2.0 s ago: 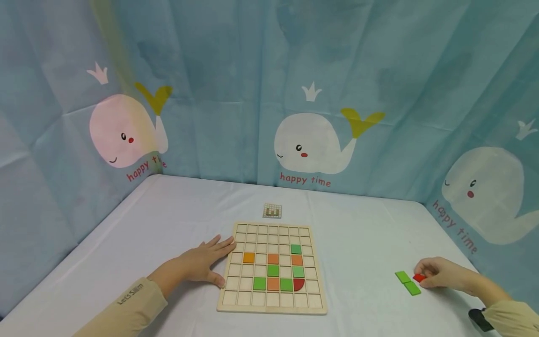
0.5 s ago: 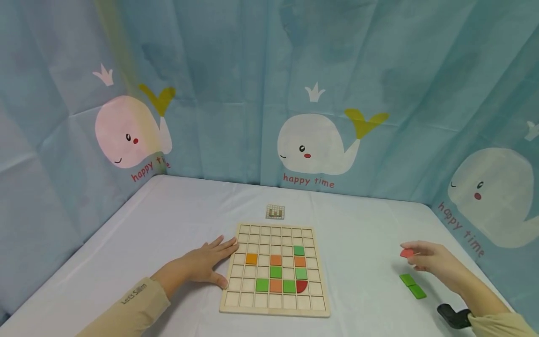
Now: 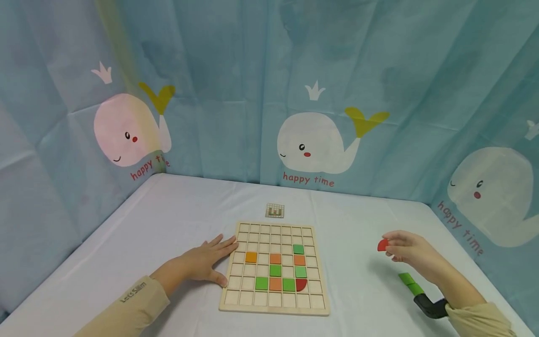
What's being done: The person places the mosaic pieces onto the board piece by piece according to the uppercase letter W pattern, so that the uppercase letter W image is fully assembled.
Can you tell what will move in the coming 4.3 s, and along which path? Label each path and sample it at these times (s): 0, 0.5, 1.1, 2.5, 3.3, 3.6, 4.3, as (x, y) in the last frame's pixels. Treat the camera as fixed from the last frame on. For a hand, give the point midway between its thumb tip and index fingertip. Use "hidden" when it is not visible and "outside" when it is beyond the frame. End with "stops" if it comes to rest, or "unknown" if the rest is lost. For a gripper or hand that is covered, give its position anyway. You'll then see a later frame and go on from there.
red quarter-circle tile: (382, 245) (362, 241) (343, 248) (304, 250) (288, 260) (283, 263) (269, 269)
right hand: (381, 245) (359, 240) (339, 247) (299, 250) (283, 260) (278, 263) (263, 269)

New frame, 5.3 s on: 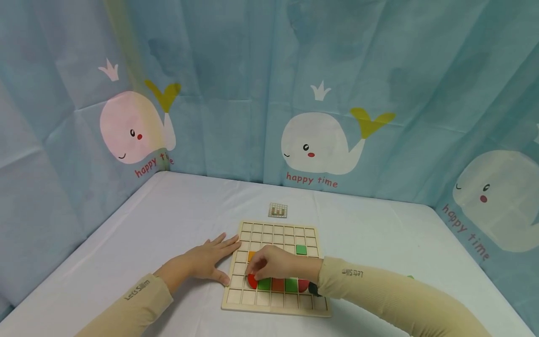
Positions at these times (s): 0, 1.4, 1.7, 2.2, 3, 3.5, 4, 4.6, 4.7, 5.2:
right hand: (245, 280) (267, 259) (289, 251) (317, 244) (351, 236) (370, 244) (391, 265) (412, 285) stops

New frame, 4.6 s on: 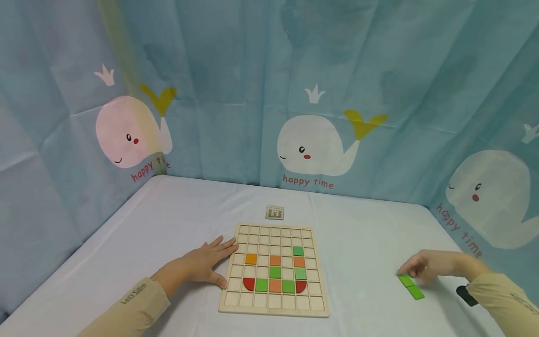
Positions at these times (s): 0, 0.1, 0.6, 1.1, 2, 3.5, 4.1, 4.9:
green square tile: (406, 280) (406, 280) (408, 281) (409, 282) (407, 277) (374, 241) (356, 236) (330, 230)
right hand: (407, 283) (407, 284) (406, 286) (408, 289) (405, 282) (373, 244) (354, 238) (328, 230)

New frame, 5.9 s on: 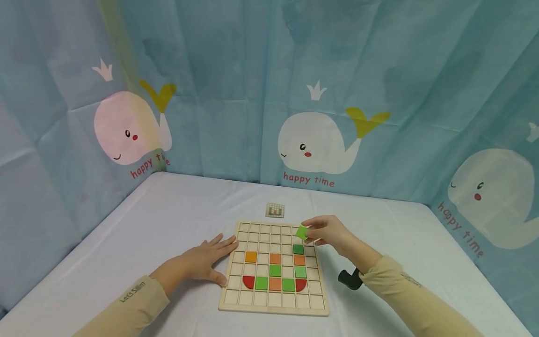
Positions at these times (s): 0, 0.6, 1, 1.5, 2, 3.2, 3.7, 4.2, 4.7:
green square tile: (302, 232) (281, 238) (270, 240) (257, 243) (252, 245) stops
right hand: (299, 231) (279, 236) (266, 238) (251, 240) (247, 246) (293, 237) (317, 239) (342, 234) (362, 236)

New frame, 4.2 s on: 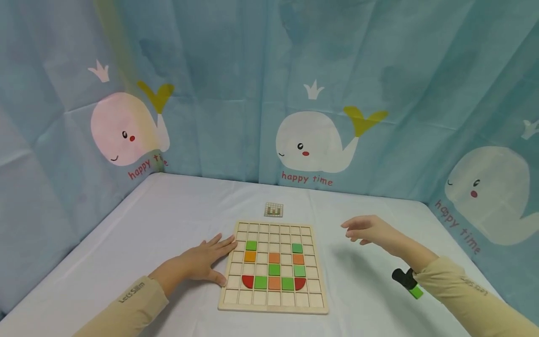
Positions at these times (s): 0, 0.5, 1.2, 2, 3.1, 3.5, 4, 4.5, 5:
green square tile: (415, 292) (415, 292) (415, 292) (414, 291) (410, 286) (411, 286) (407, 281) (396, 267) (377, 255)
right hand: (340, 233) (360, 234) (388, 260) (407, 290) (409, 292) (411, 290) (401, 282) (390, 267) (372, 254)

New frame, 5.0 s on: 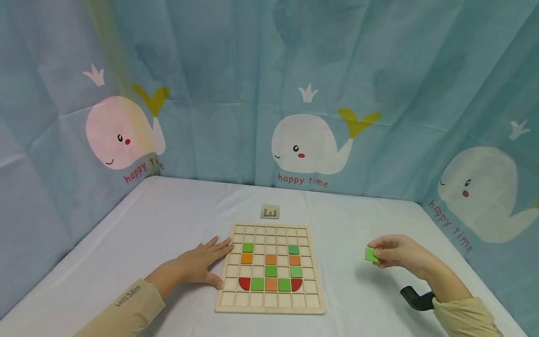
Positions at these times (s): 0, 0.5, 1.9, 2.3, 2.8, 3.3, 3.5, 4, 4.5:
green square tile: (371, 255) (360, 251) (324, 247) (313, 246) (297, 254) (281, 260) (275, 259) (261, 265) (249, 269)
right hand: (368, 254) (355, 250) (320, 247) (308, 248) (293, 253) (277, 259) (270, 259) (255, 264) (243, 270)

